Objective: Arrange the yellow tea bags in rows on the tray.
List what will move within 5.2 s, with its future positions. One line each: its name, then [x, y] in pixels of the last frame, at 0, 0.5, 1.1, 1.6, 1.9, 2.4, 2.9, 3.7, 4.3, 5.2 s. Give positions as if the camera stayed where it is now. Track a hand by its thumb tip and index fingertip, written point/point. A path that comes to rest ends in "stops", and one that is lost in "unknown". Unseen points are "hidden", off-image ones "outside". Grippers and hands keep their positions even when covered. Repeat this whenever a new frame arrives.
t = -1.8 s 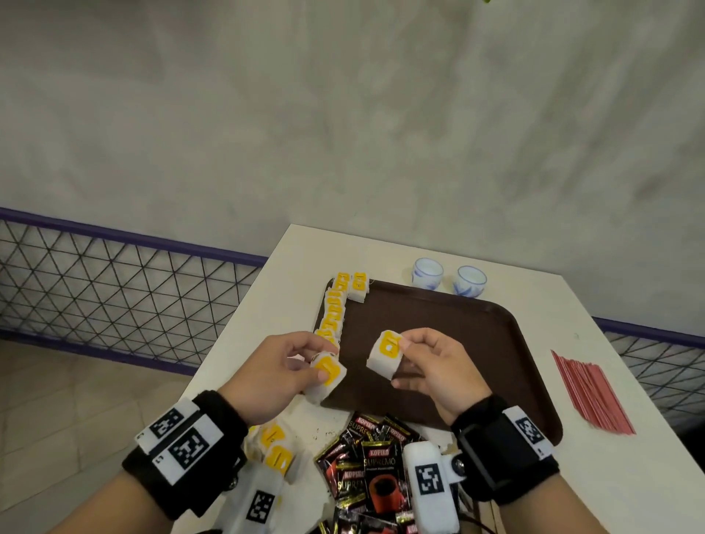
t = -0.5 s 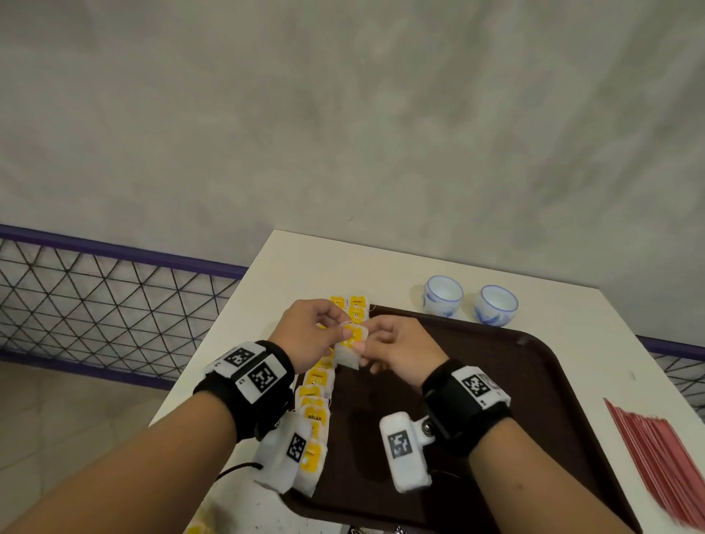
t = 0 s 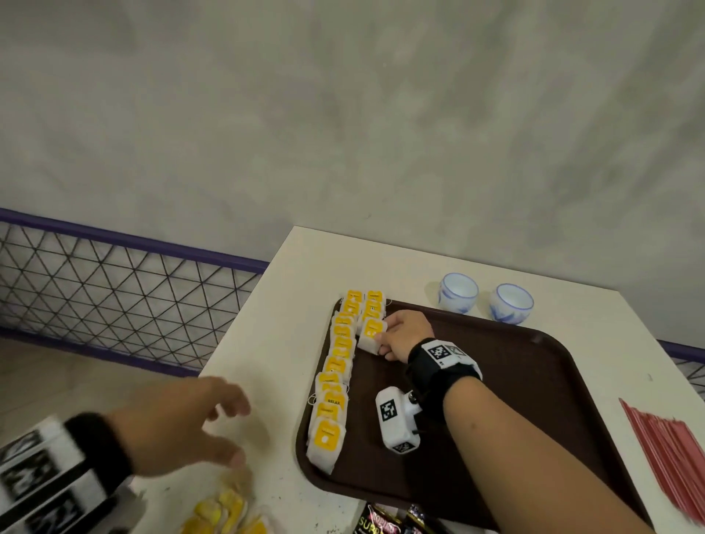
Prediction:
yellow-tagged tea bag: hidden hidden outside [362, 472] [386, 424] [367, 343] [362, 343] [363, 359] hidden hidden
yellow-tagged tea bag: hidden hidden hidden hidden outside [226, 489] [274, 424] [339, 418] [372, 357] [365, 356]
yellow-tagged tea bag: hidden hidden hidden hidden hidden [232, 506] [289, 441] [334, 437] [292, 433] [303, 422]
left hand: [252, 468]/[255, 418] [213, 521]/[229, 482] outside/[198, 516] [205, 511]/[190, 512] [207, 509]/[211, 517] [233, 480]/[239, 468] [281, 413]/[286, 400] [323, 437]/[318, 403] [284, 433]/[290, 426] [296, 416]/[296, 414]
right hand: [378, 338]/[382, 331] [333, 398]/[344, 381] outside [367, 460]/[375, 454] [390, 420]/[391, 413] [368, 349]/[375, 343] [353, 355]/[357, 343] [351, 425]/[357, 421] [377, 359]/[381, 354] [386, 359]/[385, 345]

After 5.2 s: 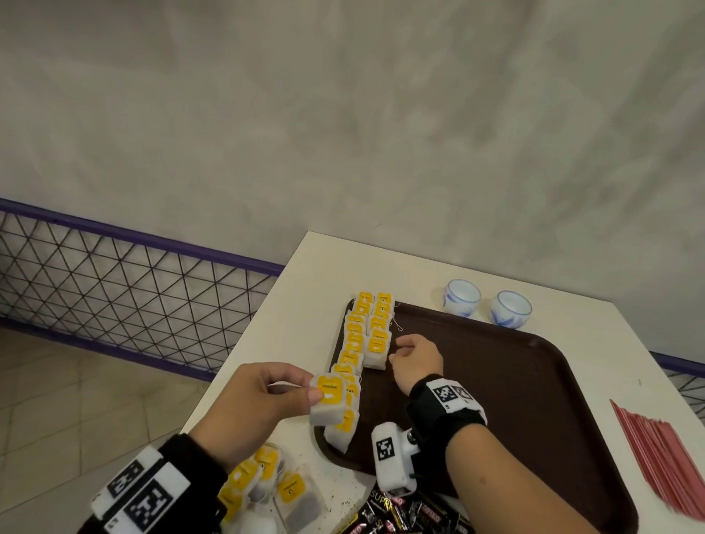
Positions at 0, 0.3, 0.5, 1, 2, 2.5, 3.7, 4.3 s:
yellow-tagged tea bag: [327, 399] [352, 384] [370, 390] [395, 406] [377, 358] hidden hidden hidden
yellow-tagged tea bag: hidden hidden hidden [239, 475] [345, 386] [388, 368] [374, 369] [374, 369]
yellow-tagged tea bag: [296, 499] [296, 499] [296, 499] [296, 499] [296, 499] [296, 499] [295, 493] [401, 383]
yellow-tagged tea bag: hidden hidden hidden hidden hidden hidden [217, 507] [272, 429]
left hand: [321, 393]/[321, 391] [344, 381]/[341, 376] [332, 400]/[327, 382] [246, 485]/[252, 461] [351, 382]/[348, 376] [382, 363]/[382, 346] [216, 501]/[225, 477] [278, 425]/[272, 417]
right hand: [395, 354]/[394, 342] [348, 387]/[342, 379] [363, 391]/[360, 390] [393, 406]/[388, 403] [374, 361]/[390, 353] [386, 376]/[395, 369] [304, 499]/[318, 497] [399, 398]/[400, 391]

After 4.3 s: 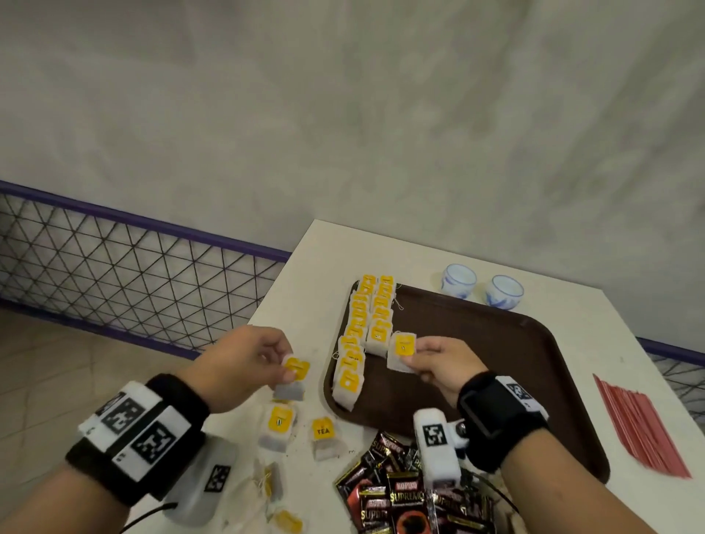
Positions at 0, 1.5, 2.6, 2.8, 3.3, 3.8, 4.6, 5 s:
yellow-tagged tea bag: [293, 374] [377, 353] [375, 359] hidden hidden hidden hidden hidden
yellow-tagged tea bag: [324, 436] [324, 436] [343, 401] [393, 359] [377, 363] [379, 360] hidden hidden
yellow-tagged tea bag: [279, 424] [279, 424] [266, 419] [285, 398] [293, 395] [359, 378] [377, 373] [376, 373]
yellow-tagged tea bag: hidden hidden hidden hidden hidden hidden [284, 417] [278, 398]
left hand: [295, 378]/[290, 370] [258, 367]/[250, 354] [261, 433]/[265, 402] [283, 412]/[284, 386] [294, 409]/[296, 386] [361, 379]/[361, 366] [289, 429]/[279, 390] [294, 402]/[277, 399]
right hand: [400, 362]/[401, 355] [384, 354]/[388, 352] [338, 427]/[363, 411] [385, 380]/[394, 359] [378, 365]/[380, 365] [392, 358]/[399, 349] [378, 382]/[383, 369] [385, 362]/[396, 349]

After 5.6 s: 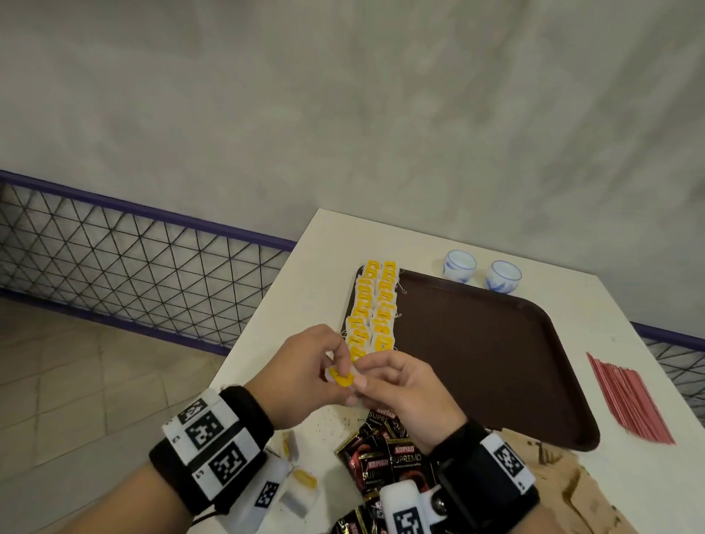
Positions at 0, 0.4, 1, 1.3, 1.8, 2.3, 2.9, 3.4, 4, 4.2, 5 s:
yellow-tagged tea bag: [343, 378] [362, 391] [381, 360] [381, 356] [380, 350] hidden hidden hidden hidden hidden hidden
yellow-tagged tea bag: [289, 445] [289, 445] [289, 445] [283, 444] [292, 417] [348, 383] [388, 367] [386, 364] [378, 358] stops
yellow-tagged tea bag: hidden hidden hidden hidden hidden hidden hidden [262, 438] [306, 396] [332, 388] [411, 365]
left hand: [360, 399]/[347, 373] [375, 414]/[390, 385] [274, 496]/[292, 418] [280, 477]/[305, 435] [301, 412]/[295, 410] [364, 376]/[362, 376] [291, 521]/[306, 442] [255, 436]/[283, 439] [303, 393]/[313, 395] [318, 383]/[333, 388] [269, 533]/[276, 482]
right hand: [351, 378]/[354, 366] [368, 400]/[365, 387] [390, 363]/[392, 359] [395, 353]/[399, 348] [373, 358]/[381, 356] [359, 380]/[347, 358] [396, 369]/[393, 361] [388, 367]/[396, 366] [384, 358]/[390, 352] [379, 343]/[380, 341] [413, 366]/[421, 369]

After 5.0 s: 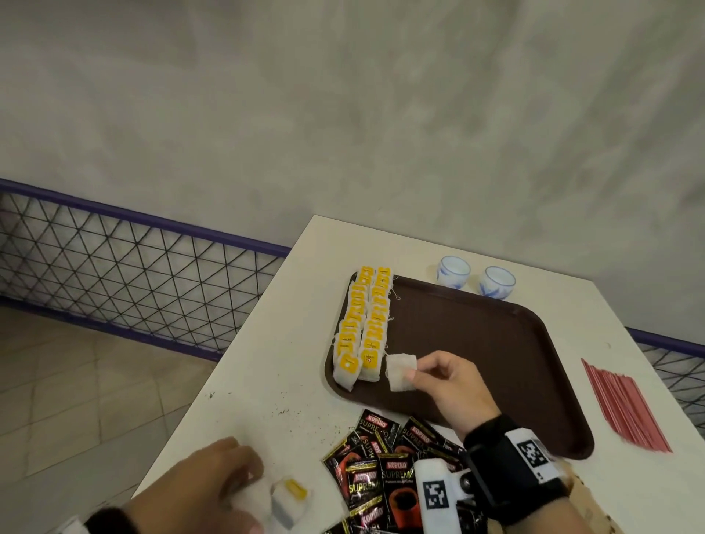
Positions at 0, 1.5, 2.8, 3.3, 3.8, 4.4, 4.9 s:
yellow-tagged tea bag: [401, 372] [374, 371] [371, 357] [371, 357] [371, 357] hidden hidden
yellow-tagged tea bag: [253, 498] [299, 401] [354, 392] [356, 397] [391, 368] [372, 369] [370, 375]
left hand: outside/[262, 492] [308, 398]/[295, 398] [347, 398]/[336, 382] [360, 422]/[364, 397] [358, 367]/[339, 348] [348, 365]/[329, 348] [291, 519]/[284, 461]
right hand: [404, 373]/[411, 375] [373, 371]/[386, 351] [358, 396]/[362, 383] [374, 382]/[366, 381] [394, 363]/[394, 357] [378, 365]/[375, 353] [300, 494]/[313, 464]

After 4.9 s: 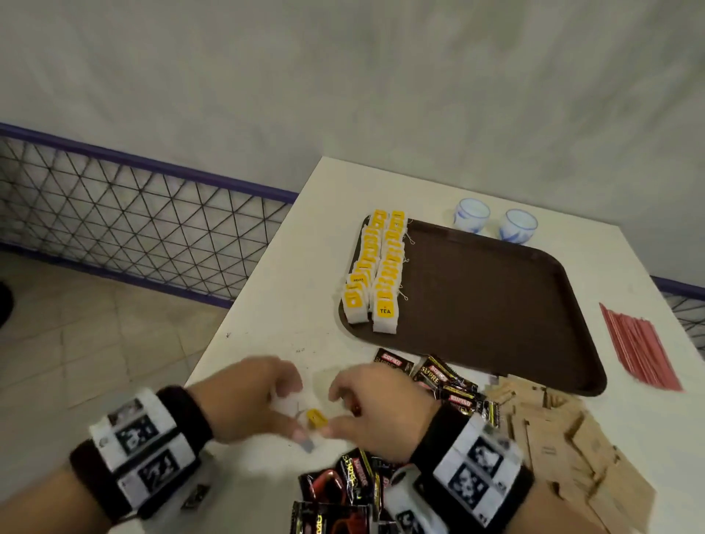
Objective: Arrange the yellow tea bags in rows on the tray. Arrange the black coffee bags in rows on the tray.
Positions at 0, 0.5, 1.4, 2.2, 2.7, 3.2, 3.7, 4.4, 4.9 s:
yellow-tagged tea bag: [312, 425] [329, 400] [394, 313] [383, 319] [382, 318] [382, 321] [382, 321] [382, 321] hidden
black coffee sachet: hidden hidden hidden hidden hidden [407, 498] [462, 492] [508, 279] [444, 226]
left hand: [312, 443]/[302, 393] [329, 414]/[320, 396] [358, 343]/[352, 328] [361, 312]/[365, 299] [366, 313]/[368, 269] outside/[420, 430] [401, 456]/[421, 416] [397, 234]/[404, 230] [421, 208]/[427, 207]
right hand: [319, 422]/[330, 396] [325, 410]/[332, 377] [403, 309]/[387, 299] [388, 328]/[380, 304] [399, 319]/[388, 286] [487, 491]/[473, 398] [451, 511]/[455, 461] [517, 300]/[521, 295] [450, 242]/[455, 238]

